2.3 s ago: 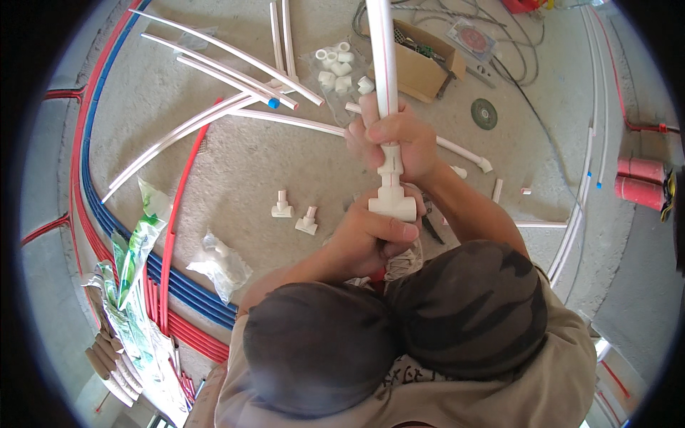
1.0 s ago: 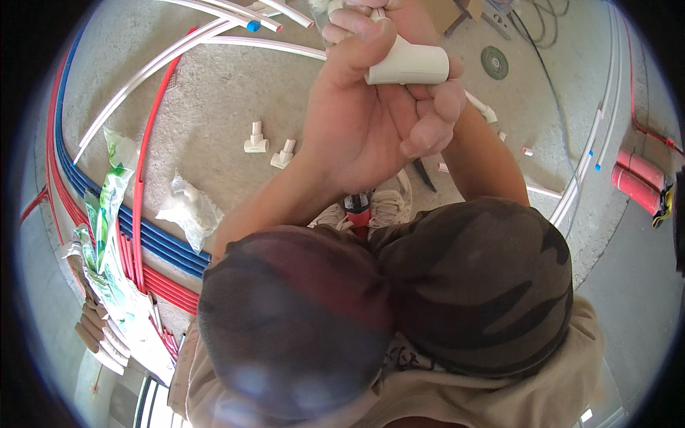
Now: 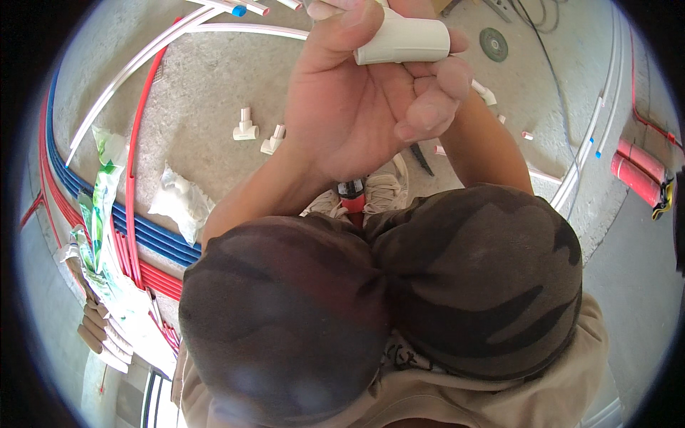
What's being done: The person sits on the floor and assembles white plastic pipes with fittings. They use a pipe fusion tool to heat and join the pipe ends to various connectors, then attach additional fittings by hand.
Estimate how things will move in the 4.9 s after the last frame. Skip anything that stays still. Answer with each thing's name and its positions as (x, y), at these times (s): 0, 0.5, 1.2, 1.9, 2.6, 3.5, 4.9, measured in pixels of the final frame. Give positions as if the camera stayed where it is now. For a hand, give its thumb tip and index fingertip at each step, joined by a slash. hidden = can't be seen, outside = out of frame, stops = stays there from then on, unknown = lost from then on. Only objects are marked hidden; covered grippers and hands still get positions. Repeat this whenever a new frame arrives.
white pipe with tee and blue cap: (398, 34) outside outside (126, 99) (144, 104) (153, 108) (153, 108)
shorter white pipe with elbow: (481, 90) (481, 90) (481, 90) (481, 90) (414, 54) (431, 1) (417, 129)
white tee fitting with pipe stub: (273, 141) (273, 141) (273, 141) (273, 141) (273, 141) (273, 141) (289, 117)
left hand: (334, 7)/(442, 13) (423, 163)/(449, 118) (397, 204)/(430, 149) (277, 115)/(267, 95) (209, 134)/(206, 140) (323, 78)/(311, 57) (303, 134)/(292, 105)

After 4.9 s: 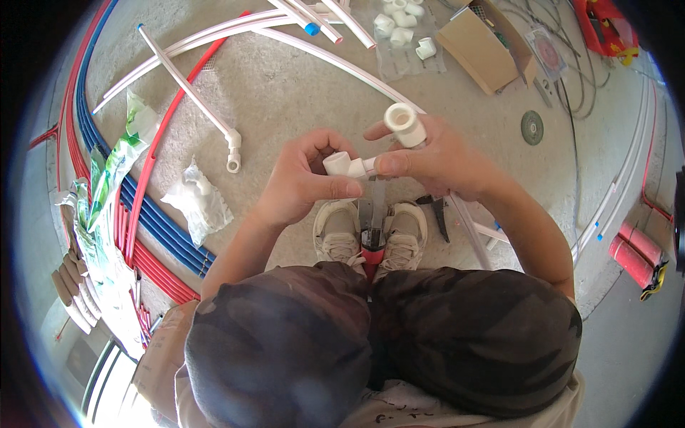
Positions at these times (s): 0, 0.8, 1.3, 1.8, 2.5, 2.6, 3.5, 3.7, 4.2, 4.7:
shorter white pipe with elbow: (458, 209) (456, 214) (446, 221) (439, 204) (443, 199) (444, 199) (441, 197) (442, 200) (445, 217) (438, 211)
white tee fitting with pipe stub: (346, 166) (320, 162) (339, 179) (341, 185) (344, 188) (345, 189) (348, 190) (350, 189) (352, 174) (356, 174)
left hand: (359, 190)/(353, 156) (332, 170)/(319, 157) (332, 166)/(329, 167) (333, 171)/(328, 172) (339, 172)/(334, 172) (339, 172)/(335, 172) (342, 173)/(340, 174) (345, 171)/(340, 173) (353, 158)/(348, 165) (362, 153)/(355, 164)
right hand: (384, 166)/(379, 150) (429, 158)/(425, 173) (417, 172)/(410, 191) (410, 176)/(407, 197) (406, 177)/(411, 199) (406, 178)/(411, 199) (401, 175)/(406, 198) (401, 176)/(404, 198) (401, 169)/(403, 191) (404, 169)/(406, 191)

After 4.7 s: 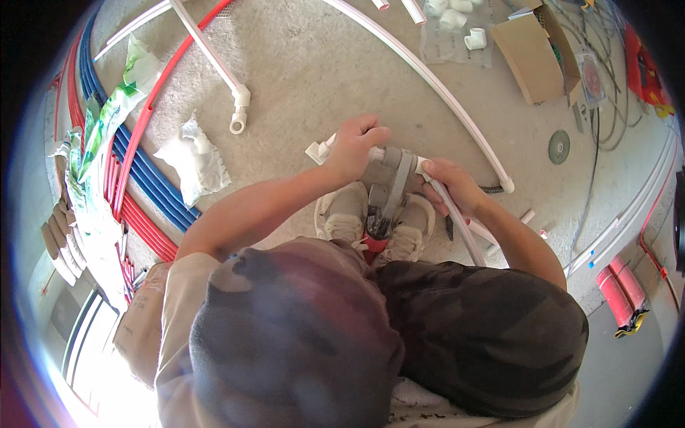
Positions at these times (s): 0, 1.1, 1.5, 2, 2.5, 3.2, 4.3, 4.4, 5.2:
shorter white pipe with elbow: (457, 217) (459, 220) (456, 218) (453, 216) (465, 222) (491, 236) (498, 249) stops
white tee fitting with pipe stub: (372, 154) (373, 157) (368, 156) (363, 157) (342, 151) (416, 164) (424, 179) (422, 181) (431, 189)
left hand: (384, 134)/(374, 145) (384, 139)/(372, 145) (360, 159)/(361, 148) (346, 156)/(338, 142) (324, 162)/(327, 140) (388, 173)/(401, 157) (401, 180)/(413, 168) (402, 183)/(411, 172) (417, 188)/(430, 179)
right hand: (426, 161)/(423, 183) (424, 162)/(422, 184) (423, 161)/(420, 182) (425, 163)/(422, 186) (434, 164)/(424, 189) (484, 186)/(463, 204) (472, 185)/(454, 205) stops

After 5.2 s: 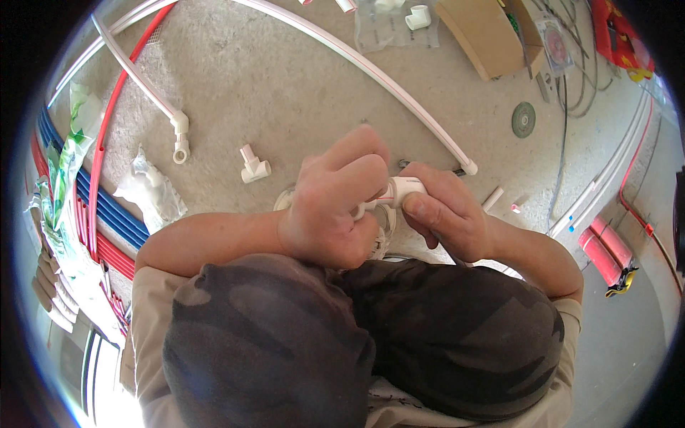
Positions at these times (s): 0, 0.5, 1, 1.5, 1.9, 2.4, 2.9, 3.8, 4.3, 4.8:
shorter white pipe with elbow: (455, 257) (456, 256) (497, 187) hidden hidden hidden (584, 118) hidden hidden hidden
white tee fitting with pipe stub: (369, 203) (375, 208) (353, 142) (468, 184) (490, 304) (499, 250) (511, 225) (502, 176) stops
left hand: (355, 203)/(365, 195) (360, 204)/(375, 201) (345, 153)/(345, 140) (461, 193)/(430, 127) (449, 317)/(467, 258) (487, 295)/(500, 208) (496, 265)/(542, 263) (489, 234)/(520, 223) (496, 252)/(527, 249) (507, 258)/(523, 270)
right hand: (410, 197)/(405, 209) (410, 200)/(406, 209) (389, 133)/(395, 136) (632, 61)/(540, 47) (642, 151)/(592, 165) (613, 75)/(563, 109) (582, 24)/(533, 82) (541, 6)/(501, 52) (539, 13)/(500, 58) (527, 6)/(498, 56)

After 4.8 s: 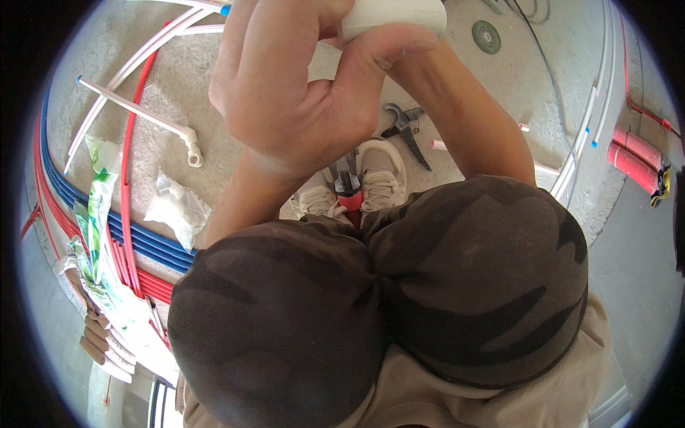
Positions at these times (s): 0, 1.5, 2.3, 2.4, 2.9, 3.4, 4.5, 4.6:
white tee fitting with pipe stub: (393, 14) (345, 80) (336, 138) (337, 130) (361, 121) (411, 92) (394, 143) (393, 143)
left hand: (416, 47)/outside (356, 100)/(328, 45) (333, 129)/(318, 106) (332, 125)/(319, 102) (371, 113)/(347, 95) (448, 147)/(439, 124) (379, 206)/(418, 158) (378, 206)/(417, 158)
right hand: outside outside outside/(290, 20) outside/(294, 20) outside/(351, 14) outside/(439, 1) (368, 70)/(414, 69) (364, 68)/(411, 68)

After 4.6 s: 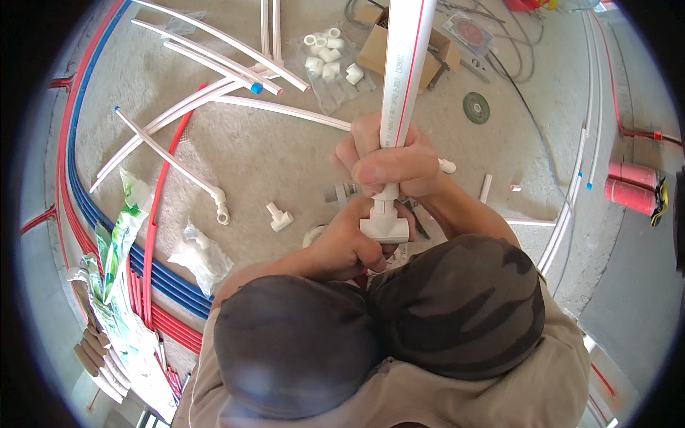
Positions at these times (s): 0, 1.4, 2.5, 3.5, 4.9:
shorter white pipe with elbow: (404, 70) (159, 123) (185, 141) stops
long white pipe with elbow: (326, 120) (326, 120) (299, 110) (264, 128) (443, 216)
white tee fitting with pipe stub: (384, 224) (284, 169) (233, 167) hidden (233, 177)
white tee fitting with pipe stub: (279, 218) (279, 218) (279, 218) (279, 218) (310, 196)
left hand: (375, 270)/(406, 232) (310, 184)/(304, 164) (243, 167)/(227, 167) (254, 164)/(244, 156) (331, 189)/(321, 167)
right hand: (361, 177)/(394, 171) (278, 156)/(280, 132) (380, 139)/(384, 130) (375, 135)/(380, 131) (352, 165)/(347, 147)

